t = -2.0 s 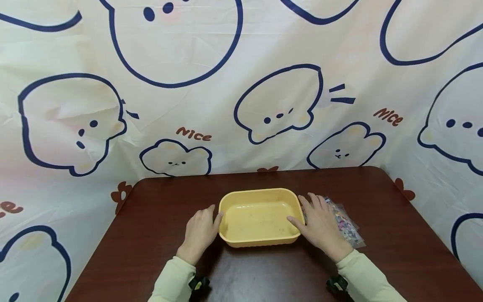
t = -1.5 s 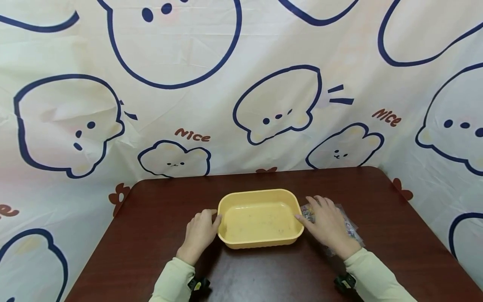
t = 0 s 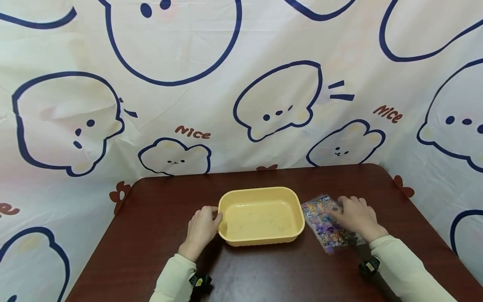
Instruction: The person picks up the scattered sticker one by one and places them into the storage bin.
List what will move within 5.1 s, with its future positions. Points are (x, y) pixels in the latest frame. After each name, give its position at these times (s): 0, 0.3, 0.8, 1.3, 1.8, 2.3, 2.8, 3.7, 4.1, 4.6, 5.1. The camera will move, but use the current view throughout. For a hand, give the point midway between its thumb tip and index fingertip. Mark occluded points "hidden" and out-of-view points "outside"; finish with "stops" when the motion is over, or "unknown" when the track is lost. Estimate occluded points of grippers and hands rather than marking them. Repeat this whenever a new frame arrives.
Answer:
clear sticker sheet with orange, blue and purple ponies: (328, 215) (328, 215) (328, 215) (327, 215) (327, 214) (327, 213) (328, 212) (334, 211) (337, 204) (334, 192) (324, 190)
right hand: (328, 207) (331, 208) (335, 213) (338, 213) (338, 218) (338, 219) (338, 209) (343, 201) (344, 194) (343, 184) (336, 180)

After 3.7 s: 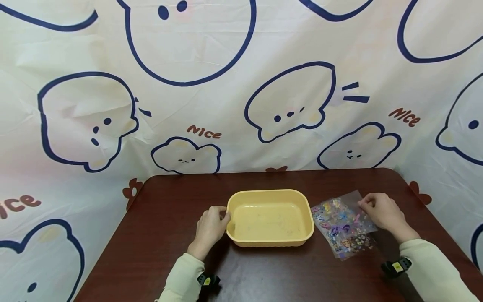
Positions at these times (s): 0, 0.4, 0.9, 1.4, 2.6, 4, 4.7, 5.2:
clear sticker sheet with orange, blue and purple ponies: (345, 216) (349, 208) (346, 196) (336, 193) (312, 198) (295, 206) (290, 213) (288, 217)
right hand: (355, 205) (356, 198) (356, 188) (348, 184) (322, 192) (302, 198) (296, 202) (291, 204)

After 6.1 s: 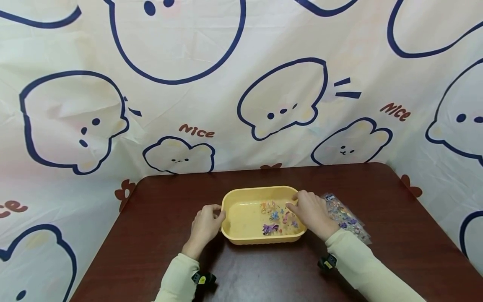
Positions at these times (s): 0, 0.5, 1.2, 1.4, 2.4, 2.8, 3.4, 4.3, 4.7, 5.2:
clear sticker sheet with orange, blue and purple ponies: (279, 217) (277, 218) (268, 220) stops
right hand: (285, 202) (285, 206) (286, 200) (287, 199) (299, 195) (305, 195) (310, 197) (322, 201) (327, 207) (333, 211)

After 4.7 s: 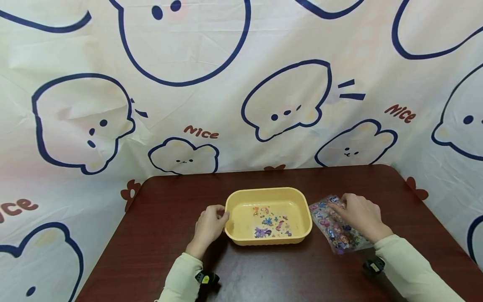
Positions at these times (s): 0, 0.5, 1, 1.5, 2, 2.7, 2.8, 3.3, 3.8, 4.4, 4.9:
right hand: (331, 208) (337, 212) (340, 215) (341, 220) (342, 220) (343, 221) (344, 220) (343, 217) (343, 211) (346, 212) (349, 209)

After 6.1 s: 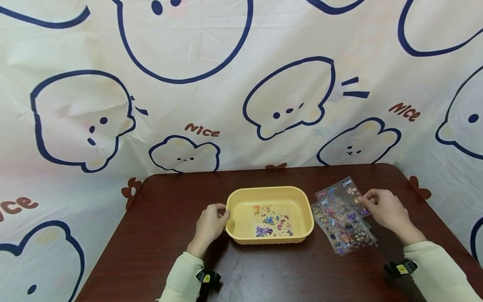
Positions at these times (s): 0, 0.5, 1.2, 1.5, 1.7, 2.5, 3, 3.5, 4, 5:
clear sticker sheet with pink ponies and a logo: (342, 201) (343, 195) (335, 190) (331, 189) (326, 189) (304, 200) (294, 204) (289, 208) (285, 211) (274, 218)
right hand: (355, 200) (357, 195) (352, 190) (345, 190) (340, 191) (315, 203) (305, 208) (298, 210) (292, 212) (295, 205)

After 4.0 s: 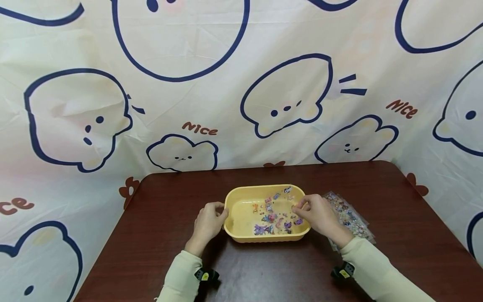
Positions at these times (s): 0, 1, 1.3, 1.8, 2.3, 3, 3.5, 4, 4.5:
clear sticker sheet with pink ponies and a logo: (283, 209) (272, 217) stops
right hand: (291, 210) (294, 203) (296, 202) (299, 201) (305, 200) (312, 199) (316, 199) (318, 201) (320, 204)

